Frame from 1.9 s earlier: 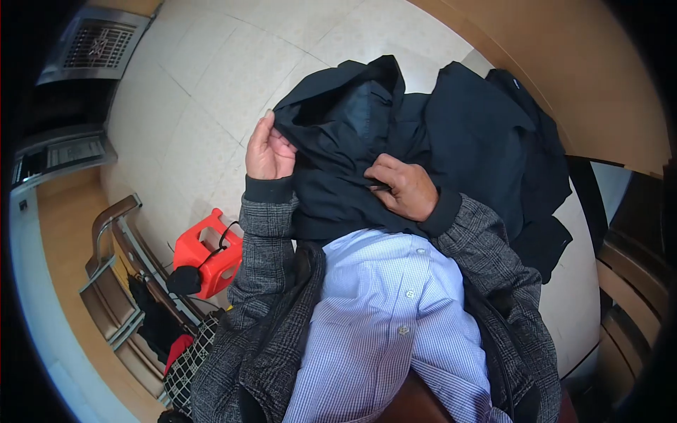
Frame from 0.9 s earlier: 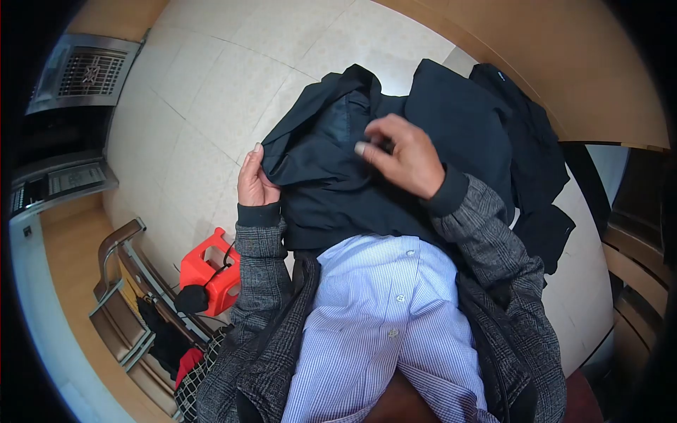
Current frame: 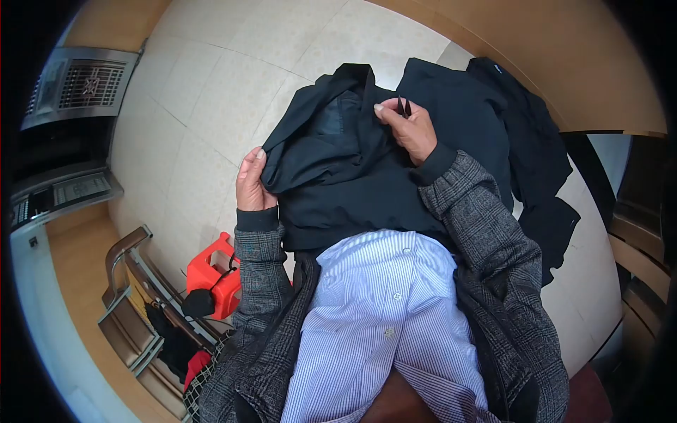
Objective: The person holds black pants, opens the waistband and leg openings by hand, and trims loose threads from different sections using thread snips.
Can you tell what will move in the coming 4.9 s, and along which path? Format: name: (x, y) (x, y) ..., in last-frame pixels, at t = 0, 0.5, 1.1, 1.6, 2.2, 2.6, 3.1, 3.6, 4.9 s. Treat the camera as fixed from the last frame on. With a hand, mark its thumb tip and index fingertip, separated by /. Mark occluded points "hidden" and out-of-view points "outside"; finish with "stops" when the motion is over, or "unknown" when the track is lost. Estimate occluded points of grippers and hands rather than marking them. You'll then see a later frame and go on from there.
black pants: (381, 174) (383, 173) (385, 181) (384, 184) (389, 176) (389, 182) (388, 183) (368, 187) (368, 181)
thread snips: (404, 109) (390, 111) (379, 121) (382, 124) (412, 115) (402, 113) (405, 109) (386, 129) (400, 116)
left hand: (261, 155)/(263, 148) (264, 158)/(269, 155) (350, 84)/(339, 85) (348, 74)/(343, 83) (336, 92)/(338, 96) (342, 107)/(348, 95) (352, 116)/(358, 103) (361, 122)/(361, 120) (364, 122)/(363, 115)
right hand: (379, 114)/(379, 112) (368, 119)/(370, 121) (362, 129)/(363, 132) (364, 132)/(365, 134) (379, 119)/(381, 112) (371, 113)/(373, 97) (384, 104)/(382, 99) (368, 137)/(370, 114) (378, 120)/(374, 108)

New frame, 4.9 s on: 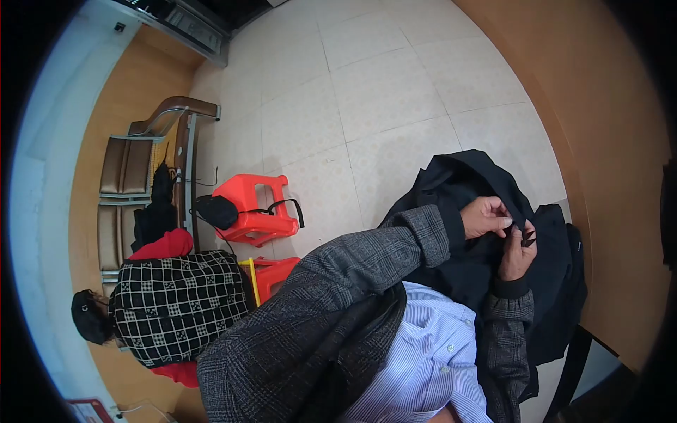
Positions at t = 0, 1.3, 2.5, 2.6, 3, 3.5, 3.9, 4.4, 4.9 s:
black pants: (474, 259) (473, 250) (483, 255) (484, 259) (490, 273) (483, 267) (476, 263) (482, 278) (509, 296)
thread snips: (527, 239) (538, 241) (535, 237) (528, 237) (521, 241) (517, 249) (515, 248) (509, 251) (557, 293)
left hand: (508, 224)/(510, 218) (436, 150)/(439, 148) (417, 155)/(418, 153) (424, 156)/(424, 154) (545, 203)/(548, 199) (537, 228)/(539, 222) (539, 227)/(541, 221) (537, 226)/(540, 221) (531, 275)/(540, 274)
right hand: (514, 228)/(516, 219) (526, 225)/(522, 226) (526, 223)/(522, 228) (518, 224)/(514, 229) (507, 232)/(504, 234) (500, 241)/(498, 239) (496, 242)/(495, 242) (494, 246)/(493, 241) (552, 283)/(554, 274)

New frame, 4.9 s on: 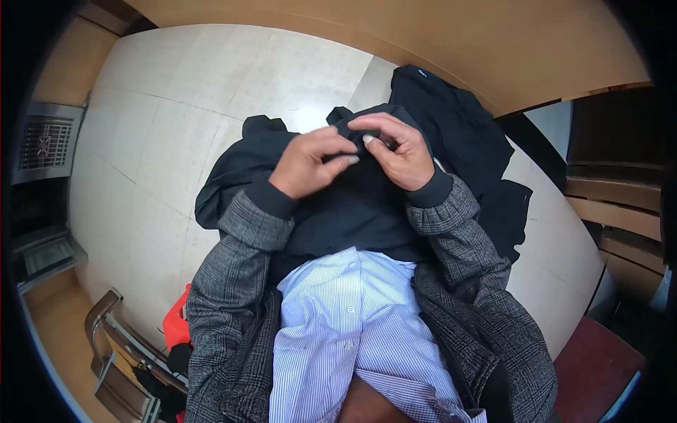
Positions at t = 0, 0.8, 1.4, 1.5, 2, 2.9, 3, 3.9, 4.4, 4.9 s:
black pants: (344, 201) (344, 185) (347, 182) (349, 182) (325, 195) (321, 170) (353, 180) (357, 191) (361, 192) (363, 193)
thread snips: (387, 141) (418, 204) (420, 115) (428, 116) (448, 127) (453, 130) (455, 130) (474, 140) (478, 145) (485, 149)
left hand: (347, 159)/(352, 149) (370, 245)/(375, 238) (368, 242)/(375, 235) (371, 240)/(380, 233) (497, 416)/(555, 422) (404, 212)/(404, 199) (360, 187)/(352, 171) (339, 193)/(339, 159) (335, 194)/(334, 156) (330, 192)/(330, 152)
right hand: (370, 141)/(357, 134) (407, 205)/(404, 200) (405, 123)/(407, 122) (410, 123)/(410, 122) (426, 132)/(424, 126) (436, 130)/(431, 126) (436, 130)/(431, 125) (458, 134)/(452, 129) (461, 136)/(456, 133) (468, 138)/(467, 138)

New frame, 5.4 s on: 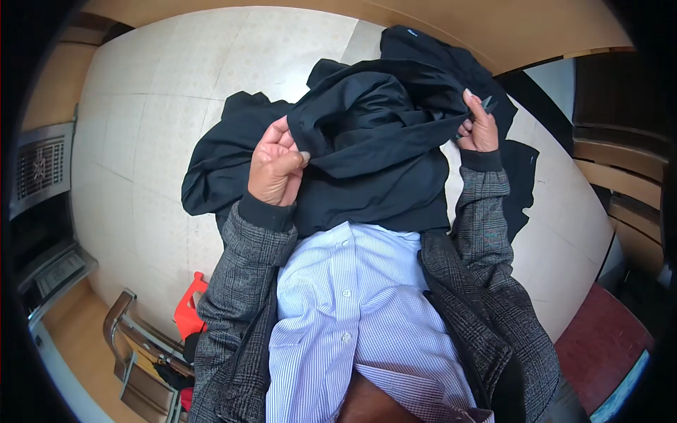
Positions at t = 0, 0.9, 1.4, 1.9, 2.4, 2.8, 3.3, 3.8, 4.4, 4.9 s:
black pants: (338, 164) (344, 163) (341, 164) (343, 165) (349, 164) (353, 160) (353, 156) (349, 150) (346, 156) (345, 158)
thread snips: (486, 107) (486, 116) (485, 121) (478, 128) (486, 131) (490, 133) (485, 135) (490, 152) (482, 133) (380, 71)
left hand: (303, 161)/(297, 118) (293, 154)/(280, 116) (280, 155)/(264, 112) (305, 152)/(299, 126) (304, 152)/(303, 133) (292, 142)/(298, 129) (290, 138)/(298, 134) (334, 187)/(333, 189) (351, 239)/(345, 235) (336, 135)/(332, 139)
right hand: (468, 96)/(467, 98) (490, 104)/(485, 109) (468, 117)/(462, 113) (453, 129)/(456, 123) (470, 121)/(472, 117) (478, 124)/(478, 122) (465, 134)/(467, 132) (472, 151)/(475, 152) (460, 130)/(461, 122) (366, 75)/(366, 69)

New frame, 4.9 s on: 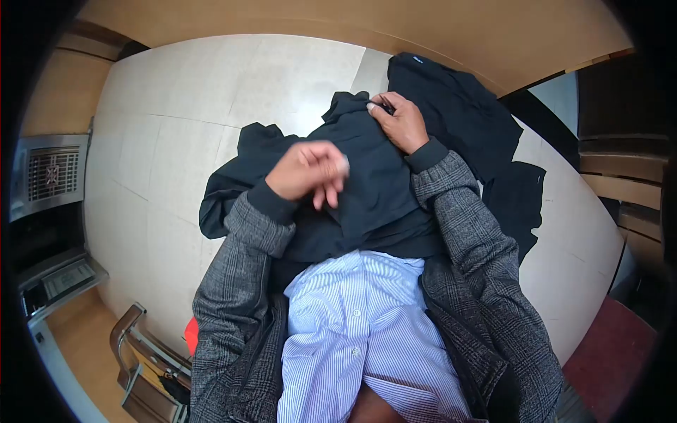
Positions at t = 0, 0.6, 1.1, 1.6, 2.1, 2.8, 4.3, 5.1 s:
black pants: (354, 190) (341, 189) (339, 190) (339, 189) (335, 185) (338, 185) (352, 188) (358, 179)
thread snips: (386, 106) (392, 107) (392, 107) (392, 108) (398, 120) (384, 198) (401, 91) (446, 113)
left hand: (345, 172)/(342, 175) (329, 130)/(328, 128) (340, 130)/(339, 130) (323, 118)/(326, 118) (310, 115)/(313, 117) (333, 122)/(331, 134) (332, 152)/(341, 155) (286, 134)/(306, 123)

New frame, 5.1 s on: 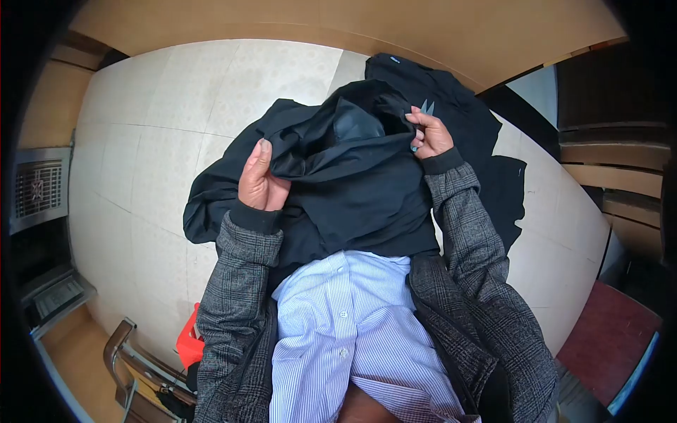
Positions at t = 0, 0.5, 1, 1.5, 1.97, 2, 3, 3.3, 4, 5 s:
thread snips: (425, 111) (438, 116) (445, 112) (443, 110) (445, 107) (444, 107) (460, 109) (456, 106) (462, 110) hidden
left hand: (265, 140)/(285, 128) (258, 141)/(284, 130) (264, 151)/(276, 140) (252, 154)/(265, 143) (257, 152)/(269, 145) (258, 152)/(270, 145) (260, 148)/(277, 142) (263, 150)/(282, 139) (260, 149)/(280, 136) (254, 167)/(266, 130)
right hand: (410, 113)/(411, 110) (423, 116)/(422, 115) (427, 107)/(425, 106) (424, 107)/(422, 111) (429, 102)/(430, 111) (428, 101)/(430, 111) (440, 102)/(437, 102) (439, 100)/(438, 104) (446, 104)/(443, 108) (459, 104)/(452, 108)

